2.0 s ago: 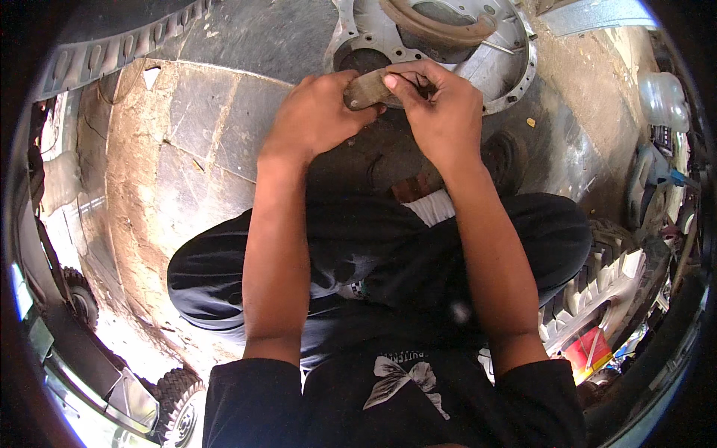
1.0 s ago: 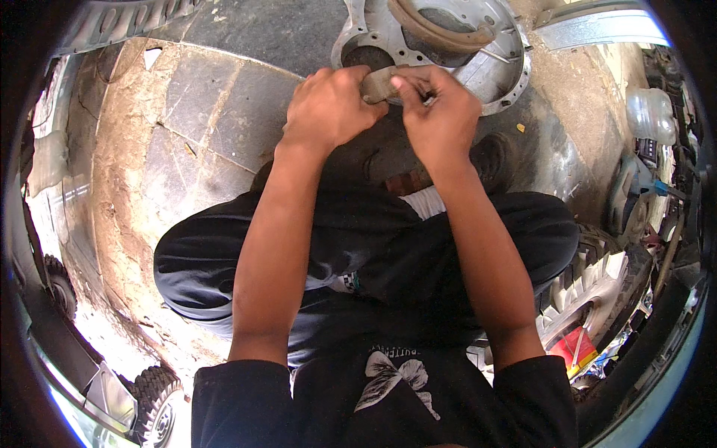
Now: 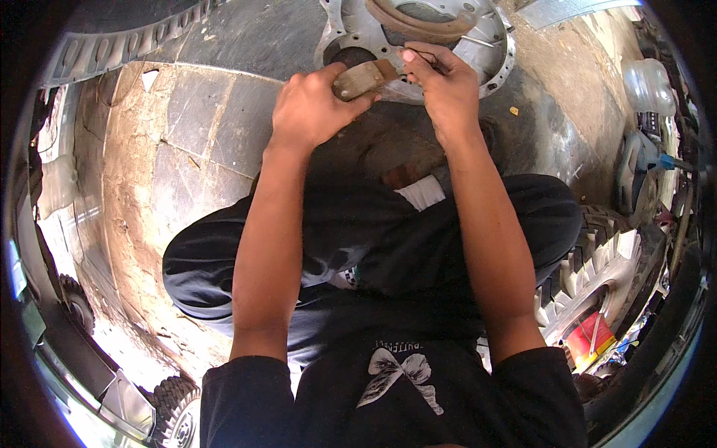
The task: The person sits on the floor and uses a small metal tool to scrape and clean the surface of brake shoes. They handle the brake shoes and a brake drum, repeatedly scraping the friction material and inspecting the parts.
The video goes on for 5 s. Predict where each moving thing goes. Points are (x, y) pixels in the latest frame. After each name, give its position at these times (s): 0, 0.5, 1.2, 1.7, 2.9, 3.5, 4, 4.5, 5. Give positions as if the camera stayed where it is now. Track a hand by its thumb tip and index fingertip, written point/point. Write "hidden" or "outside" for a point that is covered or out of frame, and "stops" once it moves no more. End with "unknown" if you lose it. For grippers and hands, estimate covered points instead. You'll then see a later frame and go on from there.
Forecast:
curved rusty brake shoe: (356, 82) (356, 80) (357, 77) (358, 78) (329, 110) (309, 102) (242, 83) (251, 128) (266, 129)
folded piece of sandpaper: (426, 58) (407, 71) (402, 60) (408, 71) (444, 38) (440, 34) (430, 31) stops
left hand: (368, 97)/(346, 74) (375, 95)/(338, 69) (373, 92)/(340, 70) (371, 94)/(334, 68) (354, 134)/(310, 117) (349, 128)/(289, 116) (259, 96)/(262, 76) (154, 100)/(245, 73) (180, 88)/(258, 58)
right hand: (403, 53)/(405, 51) (390, 71)/(397, 66) (382, 62)/(394, 56) (384, 70)/(399, 64) (427, 21)/(428, 23) (420, 21)/(422, 22) (410, 24)/(413, 18) (412, 25)/(419, 19) (434, 15)/(424, 16)

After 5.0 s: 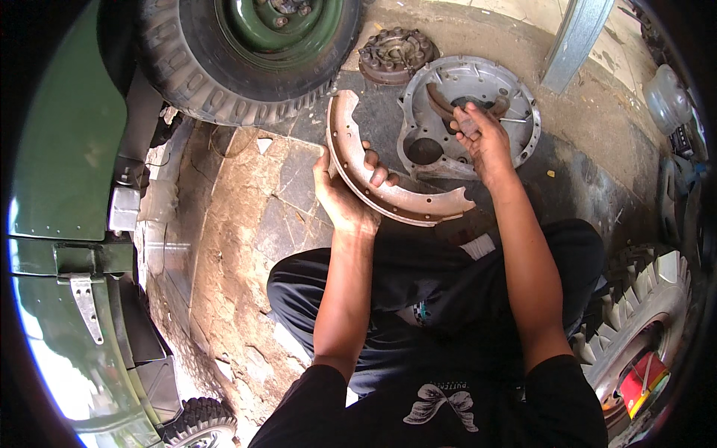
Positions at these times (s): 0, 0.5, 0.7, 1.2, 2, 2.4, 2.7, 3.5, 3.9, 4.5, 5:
curved rusty brake shoe: (367, 186) (378, 180) (378, 181) (380, 182) (374, 185) (373, 184) (375, 185) (369, 181) (370, 181) (406, 172) (400, 176)
folded piece of sandpaper: (467, 123) (468, 117) (470, 112) (453, 116) (451, 137) (454, 145) (432, 176) (443, 167) (445, 148) hidden hidden
left hand: (316, 152)/(363, 143) (331, 148)/(369, 135) (335, 147)/(374, 133) (336, 147)/(373, 133) (304, 158)/(347, 149) (305, 155)/(349, 153) (323, 146)/(367, 153) (321, 143)/(364, 150) (310, 149)/(348, 143) (332, 150)/(362, 135) (320, 159)/(361, 146)
right hand: (468, 108)/(463, 110) (460, 115)/(465, 103) (461, 112)/(463, 102) (452, 114)/(447, 105) (443, 145)/(444, 133) (442, 160)/(443, 147) (429, 193)/(429, 175) (429, 189)/(436, 169) (434, 157)/(441, 149) (473, 112)/(472, 116) (476, 109)/(475, 116)

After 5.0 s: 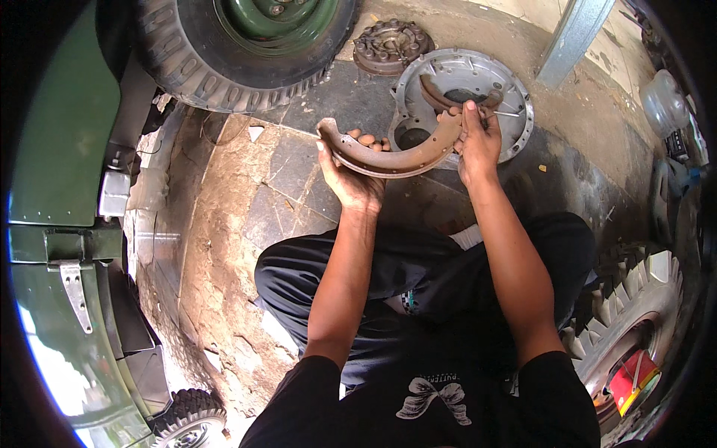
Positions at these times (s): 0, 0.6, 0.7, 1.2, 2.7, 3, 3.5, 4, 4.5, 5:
curved rusty brake shoe: (392, 164) (379, 197) (389, 196) (411, 204) (412, 215) (410, 215) (417, 214) (420, 212) (414, 211) (413, 213)
folded piece of sandpaper: hidden hidden hidden hidden (408, 196) (408, 202) (414, 187) (420, 177) (427, 170) (430, 168)
left hand: (312, 145)/(354, 132) (318, 169)/(340, 134) (317, 166)/(348, 130) (355, 178)/(397, 156) (377, 192)/(406, 187) (378, 193)/(405, 185) (381, 191)/(410, 186) (384, 189)/(414, 185) (382, 188)/(411, 186) (391, 186)/(414, 192)
right hand: (470, 100)/(469, 107) (476, 117)/(463, 116) (487, 116)/(475, 118) (520, 151)/(505, 151) (400, 192)/(405, 185) (401, 193)/(406, 184) (407, 194)/(416, 186) (415, 188)/(417, 181) (419, 170)/(424, 164) (420, 162)/(430, 160)

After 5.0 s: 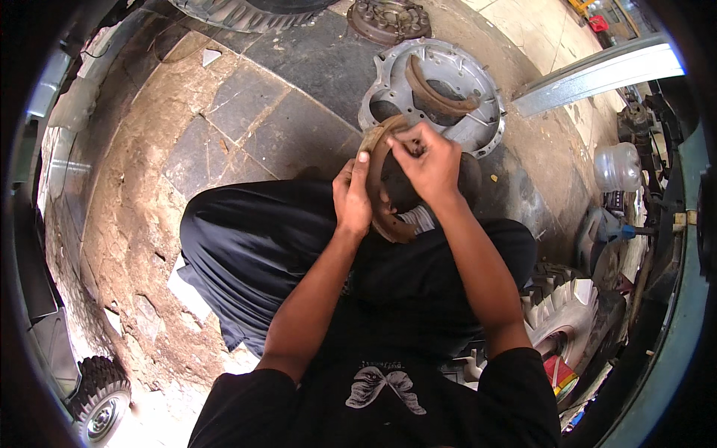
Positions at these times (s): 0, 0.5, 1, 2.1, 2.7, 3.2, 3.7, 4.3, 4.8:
curved rusty brake shoe: (374, 184) (373, 184) (376, 183) (371, 185) (361, 186) (357, 182) (358, 177) (353, 176) (351, 173)
folded piece of sandpaper: (406, 143) (411, 136) (419, 130) (402, 150) (413, 139) (403, 143) (389, 153) (391, 156) (384, 162)
left hand: (361, 149)/(377, 163) (362, 151)/(378, 163) (363, 150)/(376, 166) (362, 151)/(378, 158) (343, 148)/(374, 164) (358, 152)/(370, 160) (368, 154)/(373, 152) (371, 158)/(372, 151) (372, 161)/(370, 148)
right hand: (397, 134)/(408, 135) (397, 133)/(409, 132) (400, 129)/(411, 129) (396, 143)/(406, 142) (416, 134)/(408, 124) (411, 144)/(401, 129) (400, 150)/(393, 141) (394, 156)/(395, 138) (401, 168)/(399, 152)

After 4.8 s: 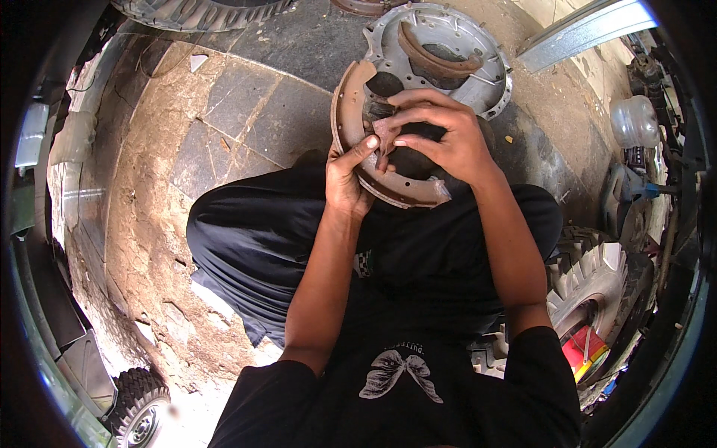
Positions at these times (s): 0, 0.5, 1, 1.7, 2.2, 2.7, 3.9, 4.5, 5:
curved rusty brake shoe: (353, 151) (348, 146) (348, 142) (338, 137) (346, 134) (356, 134) (352, 135) (344, 141) (344, 135)
folded piece of sandpaper: (385, 136) (384, 124) (392, 124) (393, 115) (394, 117) (407, 133) (394, 137) stops
left hand: (372, 136)/(370, 123) (363, 132)/(365, 122) (373, 130)/(357, 122) (374, 131)/(349, 116) (388, 137)/(358, 118) (392, 140)/(371, 125) (387, 137)/(366, 124) (373, 134)/(355, 123) (378, 135)/(356, 121)
right hand: (403, 139)/(398, 123) (398, 151)/(404, 136) (399, 134)/(400, 113) (399, 132)/(396, 103) (396, 138)/(392, 106) (403, 128)/(401, 115) (400, 136)/(397, 126) (391, 147)/(383, 127) (389, 149)/(384, 125)

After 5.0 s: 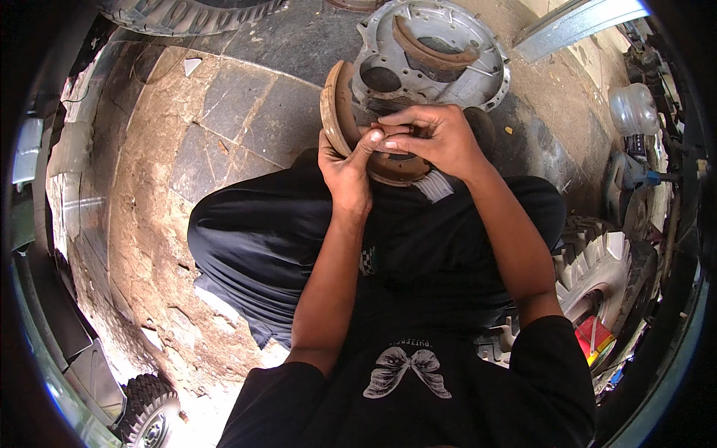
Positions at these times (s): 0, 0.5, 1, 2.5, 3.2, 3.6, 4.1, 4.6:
curved rusty brake shoe: (342, 132) (338, 130) (345, 127) (337, 134) (337, 139) (357, 148) (366, 151) (367, 153)
folded piece of sandpaper: (391, 137) (387, 142) (398, 144) (385, 145) (410, 110) (410, 112) (377, 126) (378, 127)
left hand: (377, 131)/(353, 118) (374, 125)/(352, 118) (384, 130)/(358, 119) (370, 131)/(355, 116) (360, 123)/(351, 117) (326, 116)/(365, 122) (329, 122)/(368, 123) (326, 124)/(371, 122)
right hand: (388, 144)/(381, 121) (389, 135)/(389, 125) (400, 129)/(391, 120) (383, 154)/(382, 132) (404, 115)/(395, 111) (409, 112)/(401, 105) (386, 131)/(378, 118) (386, 136)/(377, 123)

